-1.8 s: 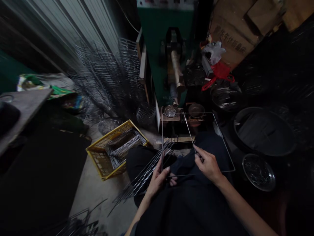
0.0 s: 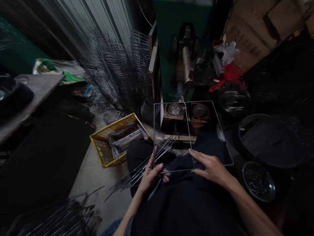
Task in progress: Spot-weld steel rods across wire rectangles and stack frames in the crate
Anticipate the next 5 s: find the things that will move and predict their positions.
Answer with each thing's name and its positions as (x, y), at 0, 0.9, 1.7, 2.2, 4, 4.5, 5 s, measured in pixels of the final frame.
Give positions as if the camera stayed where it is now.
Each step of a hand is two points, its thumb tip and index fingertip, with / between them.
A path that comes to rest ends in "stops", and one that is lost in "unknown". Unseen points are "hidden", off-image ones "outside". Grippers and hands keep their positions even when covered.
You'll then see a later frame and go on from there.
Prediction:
rectangular wire frame: (189, 136) (184, 94) (180, 86) (179, 88) hidden hidden (187, 115)
straight steel rod: (189, 134) (183, 94) (179, 83) (179, 86) hidden hidden hidden
small metal piece: hidden hidden hidden hidden hidden (236, 132) (190, 114)
left hand: (163, 164)/(153, 150) (164, 112)/(157, 104) (162, 101)/(154, 95) (161, 103)/(154, 97) unknown
right hand: (195, 170)/(189, 151) (186, 117)/(188, 103) (188, 102)/(189, 93) (205, 95)/(205, 97) (263, 174)/(262, 173) (235, 134)/(233, 137) (189, 114)/(189, 118)

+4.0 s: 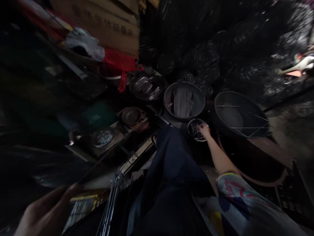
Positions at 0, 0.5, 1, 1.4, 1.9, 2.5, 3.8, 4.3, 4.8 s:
rectangular wire frame: hidden hidden (85, 157) (71, 162) (64, 158) (60, 154) (71, 163) outside hidden
small metal piece: hidden (155, 123) (93, 150) (78, 155) (70, 153) (63, 150) hidden hidden hidden
right hand: (198, 126)/(198, 125) (155, 126)/(158, 128) (89, 152)/(100, 152) (73, 157)/(87, 155) (67, 156)/(78, 154) (60, 153)/(73, 151) (98, 183)/(111, 179) (120, 202)/(129, 195) (124, 185)/(132, 178)

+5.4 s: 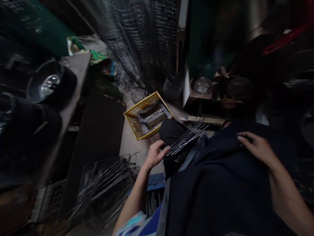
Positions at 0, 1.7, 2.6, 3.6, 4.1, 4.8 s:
rectangular wire frame: hidden (217, 129) (223, 135) (236, 135) (237, 134) (237, 129)
straight steel rod: hidden hidden (287, 143) (252, 130) (234, 130) (237, 124)
left hand: (168, 146)/(166, 148) (186, 144)/(181, 138) (190, 160)/(180, 142) (199, 157)/(186, 139) (198, 158)/(184, 139) (198, 156)/(185, 136)
right hand: (240, 139)/(238, 136) outside (287, 189)/(290, 160) (240, 164)/(239, 143) (235, 172)/(231, 149) (237, 168)/(233, 148)

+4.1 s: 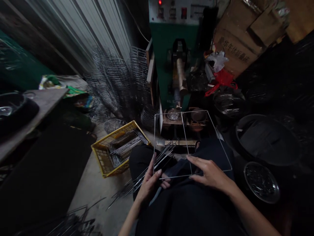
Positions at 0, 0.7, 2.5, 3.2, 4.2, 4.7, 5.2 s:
rectangular wire frame: (189, 144) (188, 140) (175, 96) (176, 95) (184, 140) hidden hidden
straight steel rod: (186, 141) (187, 137) (174, 91) (175, 92) (183, 138) hidden hidden
left hand: (162, 170)/(153, 158) (161, 167)/(153, 154) (161, 109)/(153, 104) (160, 108)/(153, 103) (131, 119)/(151, 122) unknown
right hand: (192, 177)/(186, 157) (194, 173)/(187, 154) (177, 103)/(180, 104) (182, 98)/(183, 99) (224, 160)/(224, 162) (254, 177)/(255, 177) (261, 176)/(261, 178)

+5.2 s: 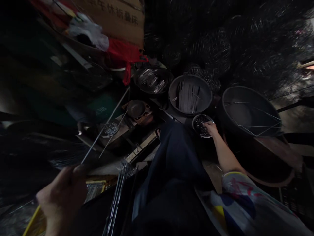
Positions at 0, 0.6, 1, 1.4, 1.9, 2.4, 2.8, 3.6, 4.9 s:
rectangular wire frame: hidden (93, 155) (98, 148) (99, 151) (80, 158) (83, 154) (75, 151) (69, 145) (68, 146)
small metal piece: hidden hidden (164, 110) (126, 131) (108, 139) (93, 143) (84, 145) (75, 144) (72, 141)
right hand: (203, 123)/(203, 124) (198, 122)/(198, 124) (168, 115)/(165, 112) (126, 134)/(126, 134) (105, 141)/(114, 139) (90, 146)/(100, 145) (80, 148)/(90, 146) (72, 147)/(83, 144) (70, 144)/(83, 142)

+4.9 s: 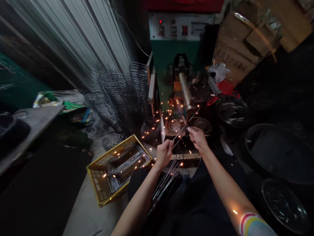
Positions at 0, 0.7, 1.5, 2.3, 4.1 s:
rectangular wire frame: (185, 128) (190, 126) (108, 158) (76, 169) hidden
left hand: (173, 142)/(173, 147) (175, 133)/(175, 138) (89, 172)/(91, 176) (16, 229)/(27, 225) unknown
right hand: (187, 128)/(189, 130) (192, 123)/(192, 126) (186, 182)/(185, 182) (178, 188)/(179, 189) (182, 186)/(183, 188)

